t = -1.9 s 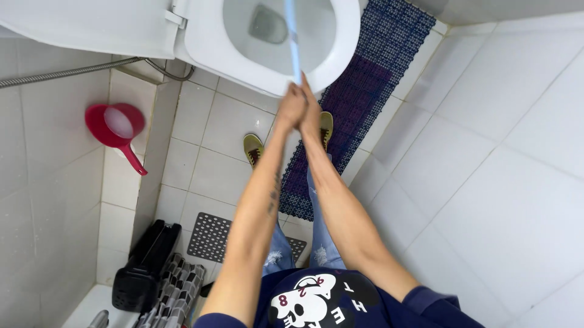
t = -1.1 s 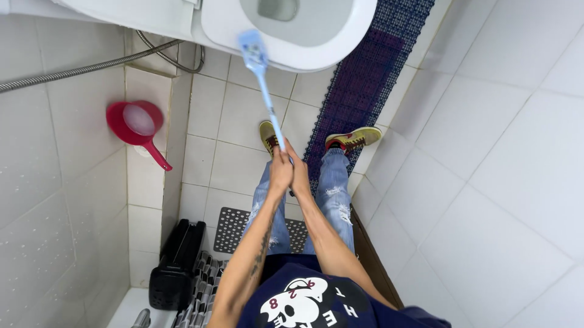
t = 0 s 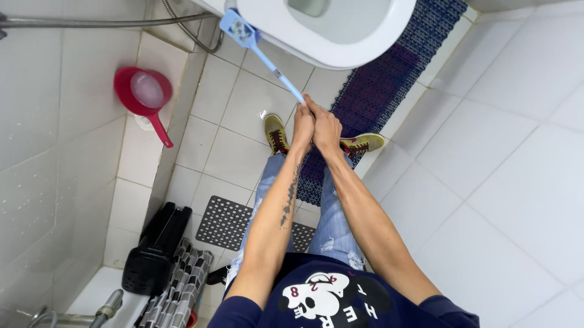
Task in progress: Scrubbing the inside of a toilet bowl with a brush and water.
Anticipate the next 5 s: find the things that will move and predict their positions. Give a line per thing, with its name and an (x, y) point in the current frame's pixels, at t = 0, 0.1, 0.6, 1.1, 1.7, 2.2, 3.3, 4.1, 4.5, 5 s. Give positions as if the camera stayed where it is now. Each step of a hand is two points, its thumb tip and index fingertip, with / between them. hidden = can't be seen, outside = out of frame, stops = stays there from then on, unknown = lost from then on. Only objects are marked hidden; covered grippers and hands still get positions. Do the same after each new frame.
light blue toilet brush: (269, 65) (283, 67) (296, 73) (418, 108) (420, 40) outside (299, 29) (214, 33) (277, 61) (293, 42)
left hand: (309, 104)/(318, 108) (322, 107)/(331, 107) (331, 111)/(341, 118) (426, 160)/(417, 162) (420, 89)/(414, 87) (423, 50)/(414, 54) (309, 83)/(307, 89) (261, 71)/(272, 77) (319, 101)/(320, 101) (319, 103)/(318, 108)
right hand: (315, 114)/(311, 96) (329, 121)/(325, 102) (345, 121)/(340, 106) (418, 172)/(420, 159) (423, 97)/(430, 83) (426, 57)/(426, 44) (309, 92)/(310, 81) (263, 88)/(259, 68) (310, 124)/(310, 103) (309, 119)/(314, 103)

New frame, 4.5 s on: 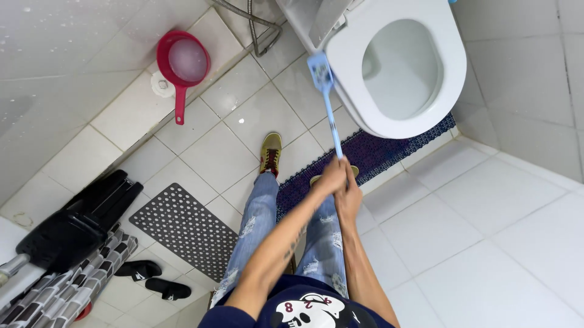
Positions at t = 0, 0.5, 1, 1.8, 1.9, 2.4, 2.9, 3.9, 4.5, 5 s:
light blue toilet brush: (329, 111) (351, 104) (347, 128) (203, 102) (206, 86) (223, 83) (351, 88) (407, 73) (429, 139) (433, 131)
left hand: (345, 158)/(343, 157) (346, 160)/(340, 163) (340, 174)/(331, 174) (240, 137)/(245, 143) (229, 121)/(237, 123) (246, 129)/(253, 122) (355, 140)/(357, 146) (395, 123)/(388, 118) (406, 172)/(401, 172) unknown
right hand: (339, 178)/(347, 161) (338, 172)/(345, 160) (328, 186)/(335, 177) (246, 147)/(244, 135) (234, 125)/(234, 113) (263, 133)/(258, 128) (354, 153)/(353, 144) (403, 133)/(395, 130) (408, 185)/(399, 184) (412, 188)/(399, 192)

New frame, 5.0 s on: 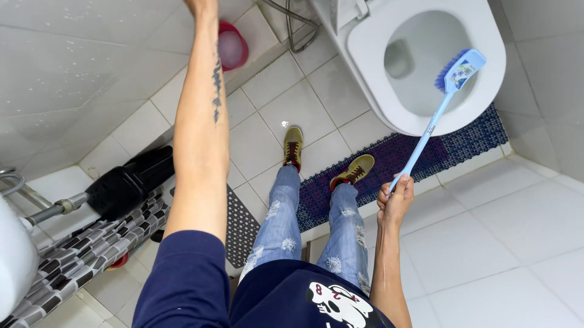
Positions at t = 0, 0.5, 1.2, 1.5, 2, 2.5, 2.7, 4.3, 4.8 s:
light blue toilet brush: (436, 117) (410, 118) (404, 126) (405, 128) (404, 127) (404, 127) (405, 127) (313, 116) (242, 56)
right hand: (408, 175)/(397, 179) (388, 178)/(378, 181) (393, 191)/(385, 196) (394, 192)/(385, 197) (394, 190)/(385, 196) (395, 189)/(386, 195) (395, 189)/(387, 195) (332, 174)/(327, 181) (255, 70)/(261, 74)

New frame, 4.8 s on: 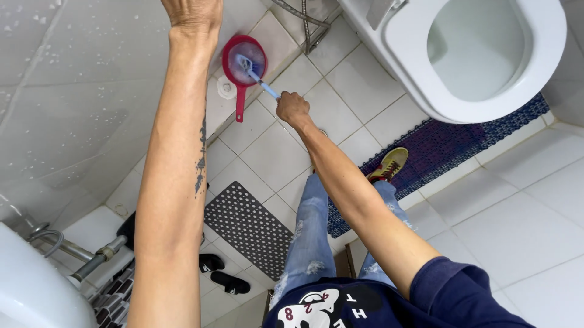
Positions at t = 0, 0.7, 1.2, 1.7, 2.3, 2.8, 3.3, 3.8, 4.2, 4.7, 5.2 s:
light blue toilet brush: (262, 84) (334, 117) (405, 41) (402, 25) (449, 35) (489, 64) (406, 153) (421, 165) (358, 119) (455, 203) (482, 254)
chrome bidet sprayer with hose: hidden outside outside outside outside outside outside outside outside outside (332, 133)
right hand: (277, 96)/(283, 98) (362, 178)/(358, 184) (373, 98)/(356, 103) (368, 91)/(351, 96) (427, 98)/(412, 95) (457, 128)/(443, 125) (380, 203)/(368, 200) (379, 203)/(367, 200) (353, 184)/(339, 188) (432, 271)/(415, 279) (441, 309)/(420, 316)

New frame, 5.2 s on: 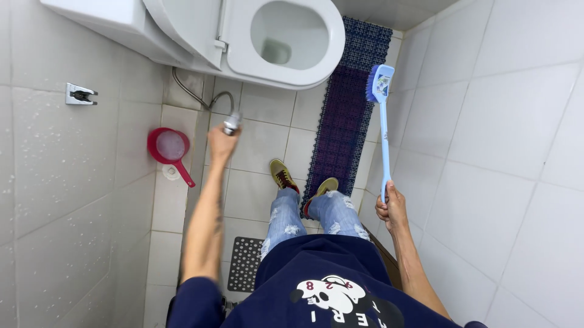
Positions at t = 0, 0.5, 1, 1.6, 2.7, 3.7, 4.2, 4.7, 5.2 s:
light blue toilet brush: (383, 126) (389, 160) (410, 181) (423, 185) (379, 170) (398, 185) (395, 183) (387, 177) (392, 180)
chrome bidet sprayer with hose: (231, 126) (256, 134) (251, 154) (311, 120) (247, 123) (281, 105) (260, 96) (214, 99) (219, 102)
left hand: (240, 126)/(233, 129) (256, 136)/(257, 140) (255, 154)/(256, 155) (306, 120)/(303, 123) (250, 129)/(247, 130) (284, 109)/(283, 114) (263, 99)/(264, 105) (223, 98)/(227, 105) (236, 106)/(223, 101)
right hand: (393, 181)/(387, 198) (403, 215)/(397, 229) (422, 233)/(416, 248) (416, 241)/(403, 253) (382, 228)/(372, 241) (395, 243)/(382, 257) (393, 243)/(381, 256) (388, 238)/(377, 251) (393, 240)/(381, 254)

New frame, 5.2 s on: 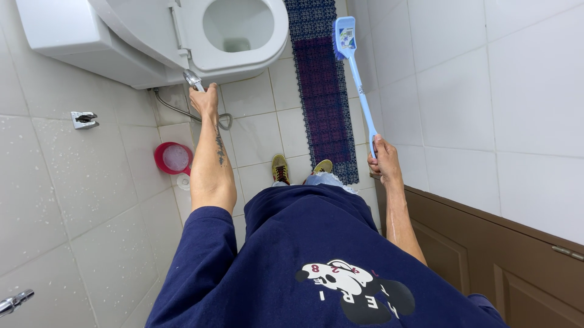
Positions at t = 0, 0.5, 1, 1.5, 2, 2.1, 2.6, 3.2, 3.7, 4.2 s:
light blue toilet brush: (358, 82) (399, 110) (349, 81) (373, 85) (376, 94) (380, 96) (380, 100) (367, 97) (370, 102) (363, 102)
chrome bidet sprayer with hose: (194, 82) (158, 116) (85, 99) (82, 109) (106, 124) (113, 128) (89, 124) (107, 124) (112, 117) (112, 120)
left hand: (211, 85)/(200, 85) (173, 115)/(159, 117) (89, 108)/(81, 98) (88, 118)/(76, 107) (105, 131)/(107, 120) (111, 136)/(115, 125) (82, 133)/(84, 124) (103, 131)/(99, 120) (105, 126)/(101, 120) (105, 124)/(103, 120)
right hand: (380, 134)/(376, 152) (408, 154)/(401, 168) (381, 130)/(381, 146) (398, 138)/(398, 154) (403, 143)/(401, 159) (405, 145)/(401, 161) (406, 148)/(404, 164) (397, 145)/(397, 162) stops

